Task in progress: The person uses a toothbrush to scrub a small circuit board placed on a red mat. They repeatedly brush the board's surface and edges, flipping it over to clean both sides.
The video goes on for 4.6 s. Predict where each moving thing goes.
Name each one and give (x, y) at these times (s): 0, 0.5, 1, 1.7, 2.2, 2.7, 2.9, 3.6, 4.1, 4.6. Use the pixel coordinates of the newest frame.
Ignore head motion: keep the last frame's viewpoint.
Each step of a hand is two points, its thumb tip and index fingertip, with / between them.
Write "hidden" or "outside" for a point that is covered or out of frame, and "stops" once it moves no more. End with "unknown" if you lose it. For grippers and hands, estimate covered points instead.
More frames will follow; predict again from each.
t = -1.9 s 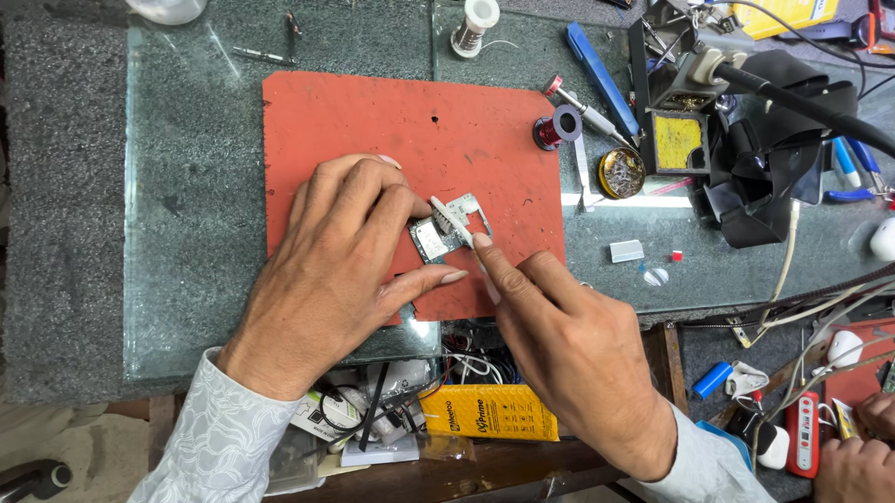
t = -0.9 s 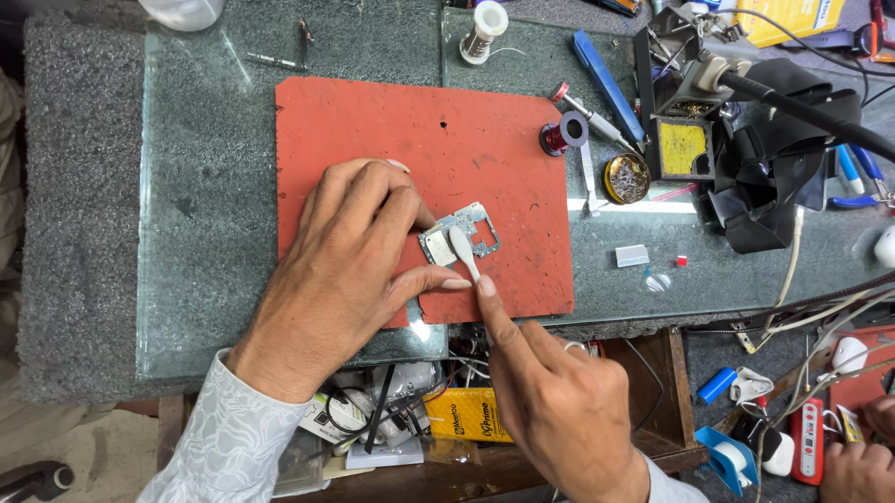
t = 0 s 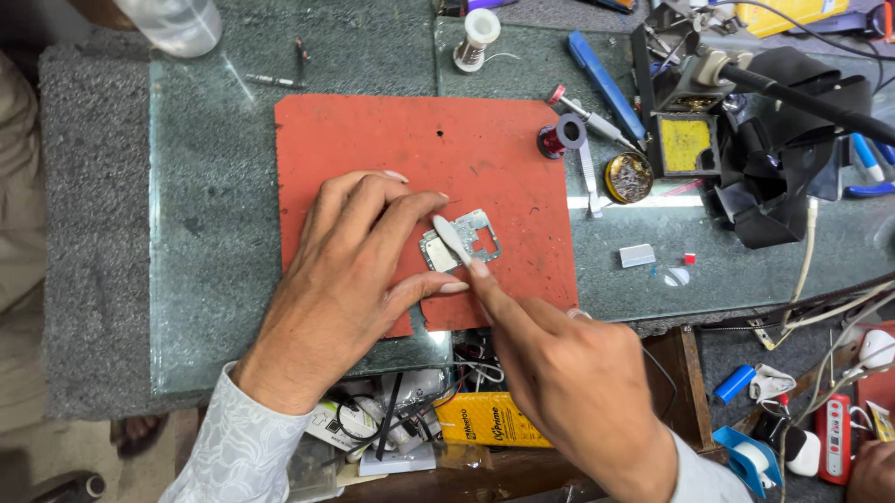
white and yellow toothbrush: (467, 260) (471, 252) (486, 243) (491, 282) (498, 284) (495, 291) (476, 256) (482, 282) (479, 290) (489, 281)
left hand: (455, 292)/(437, 196) (458, 294)/(439, 198) (462, 292)/(446, 216) (460, 289)/(447, 221) (459, 291)/(444, 221) (459, 288)/(443, 210) (456, 296)/(444, 209) (458, 298)/(449, 209) stops
right hand: (500, 332)/(479, 262) (501, 329)/(485, 260) (511, 321)/(498, 252) (516, 368)/(503, 287) (522, 361)/(508, 289) (517, 367)/(504, 290) (500, 322)/(484, 262) (505, 358)/(491, 286) (511, 365)/(493, 293) (519, 356)/(503, 280)

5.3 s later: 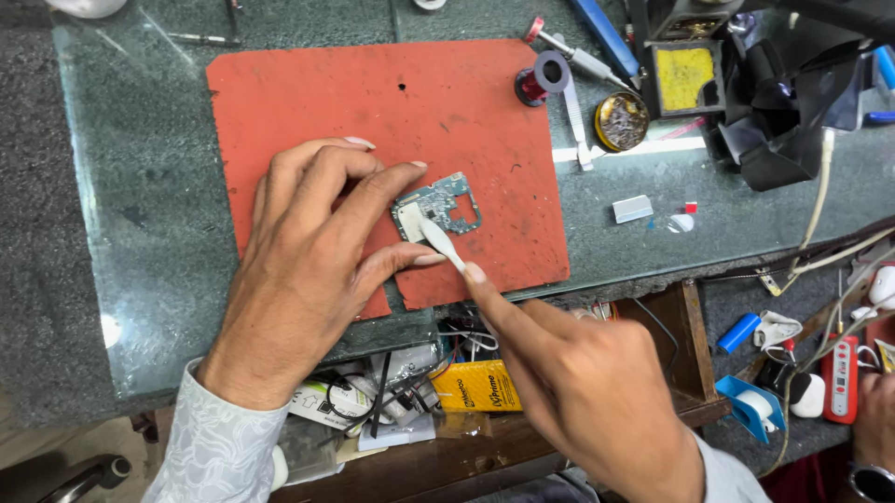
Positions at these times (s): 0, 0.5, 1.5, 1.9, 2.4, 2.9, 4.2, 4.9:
white and yellow toothbrush: (459, 263) (470, 267) (474, 261) (451, 231) (557, 193) (504, 219) (482, 210) (480, 217)
small green circuit board: (436, 208) (440, 209) (434, 208) (428, 220) (439, 244) (432, 241) stops
left hand: (430, 269)/(413, 173) (430, 267)/(417, 173) (432, 267)/(414, 177) (428, 271)/(404, 183) (402, 257)/(432, 199) (425, 198)/(414, 144) (417, 198)/(424, 112) (413, 201)/(421, 126)
right hand: (504, 342)/(475, 264) (511, 340)/(479, 264) (508, 344)/(485, 264) (490, 305)/(464, 235) (598, 193)/(576, 175) (530, 220)/(514, 198) (514, 211)/(503, 204) (509, 219)/(507, 214)

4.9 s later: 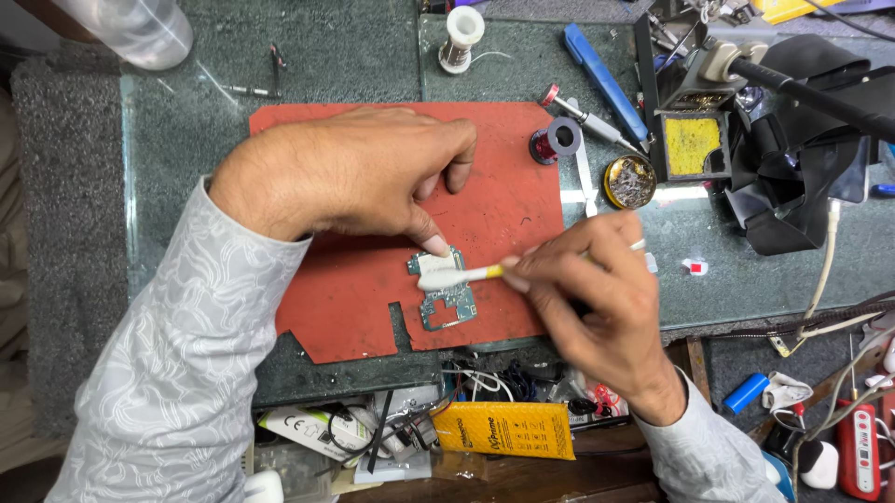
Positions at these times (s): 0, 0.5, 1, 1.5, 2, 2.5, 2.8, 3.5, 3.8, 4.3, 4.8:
white and yellow toothbrush: (494, 271) (509, 259) (505, 268) (499, 277) (488, 294) (486, 301) (499, 287) (491, 303) (494, 292) (499, 282) (499, 287)
right hand: (522, 273)/(520, 270) (542, 257)/(531, 253) (538, 267)/(524, 266) (533, 275)/(517, 272) (514, 293)/(505, 285) (515, 300)/(505, 295) (520, 286)/(517, 281) (515, 299)/(508, 294) (513, 286)/(510, 286) (516, 278)/(520, 278) (526, 279)/(517, 282)

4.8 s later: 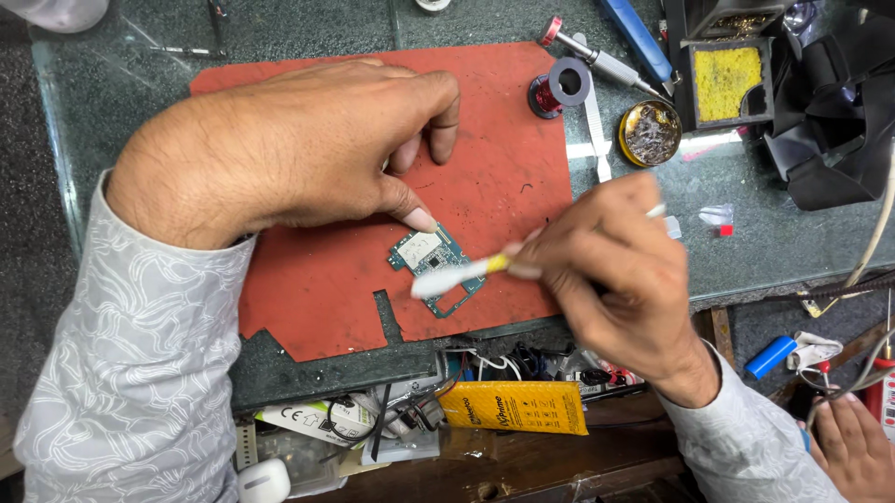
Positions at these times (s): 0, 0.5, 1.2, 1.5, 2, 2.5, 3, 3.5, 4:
white and yellow toothbrush: (496, 263) (488, 274) (505, 241) (490, 266) (498, 264) (500, 255) (498, 261) (494, 261) (507, 246)
right hand: (528, 253)/(517, 257) (517, 271)/(509, 267) (535, 236)/(530, 240) (521, 262)/(510, 264) (525, 256)/(521, 260) (524, 248)/(519, 252) (527, 251)/(522, 259) (523, 254)/(521, 265) (530, 241)/(537, 245)

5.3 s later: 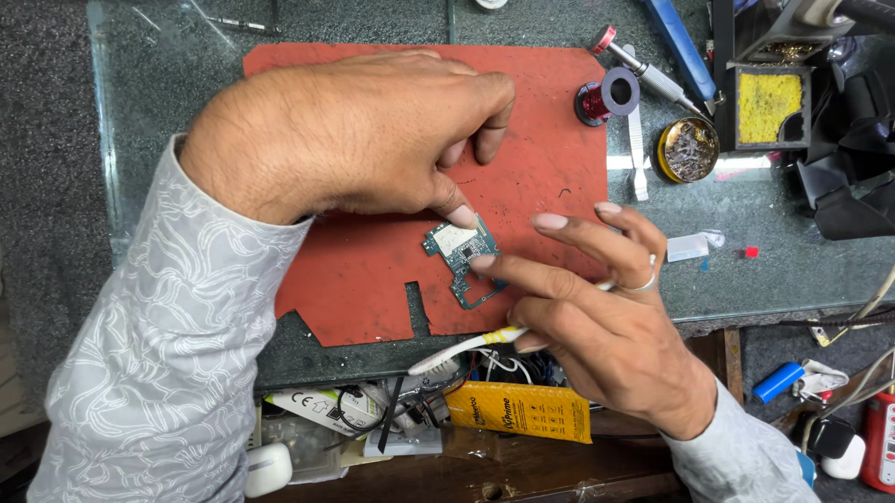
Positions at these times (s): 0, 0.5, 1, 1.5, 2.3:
white and yellow toothbrush: (501, 335) (487, 335) (483, 336) (585, 238) (557, 233)
right hand: (508, 333)/(518, 313) (499, 351)/(520, 321) (494, 351)/(518, 321) (607, 228)/(609, 231) (579, 229)/(572, 216)

